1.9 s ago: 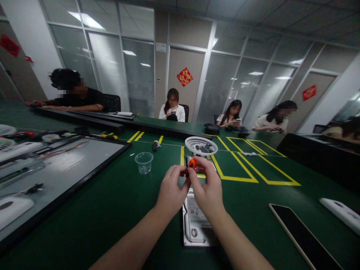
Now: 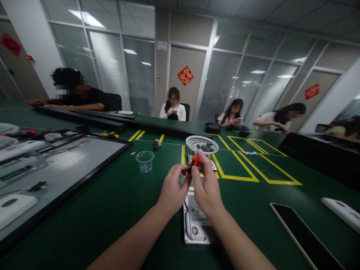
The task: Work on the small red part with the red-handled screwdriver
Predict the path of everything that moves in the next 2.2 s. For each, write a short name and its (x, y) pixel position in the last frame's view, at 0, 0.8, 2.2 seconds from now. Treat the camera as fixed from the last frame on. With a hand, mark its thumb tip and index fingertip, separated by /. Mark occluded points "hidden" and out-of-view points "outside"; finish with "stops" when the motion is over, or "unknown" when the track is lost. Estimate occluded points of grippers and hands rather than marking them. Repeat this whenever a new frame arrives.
left hand: (190, 175)/(191, 172) (190, 175)/(192, 171) (179, 163)/(176, 170)

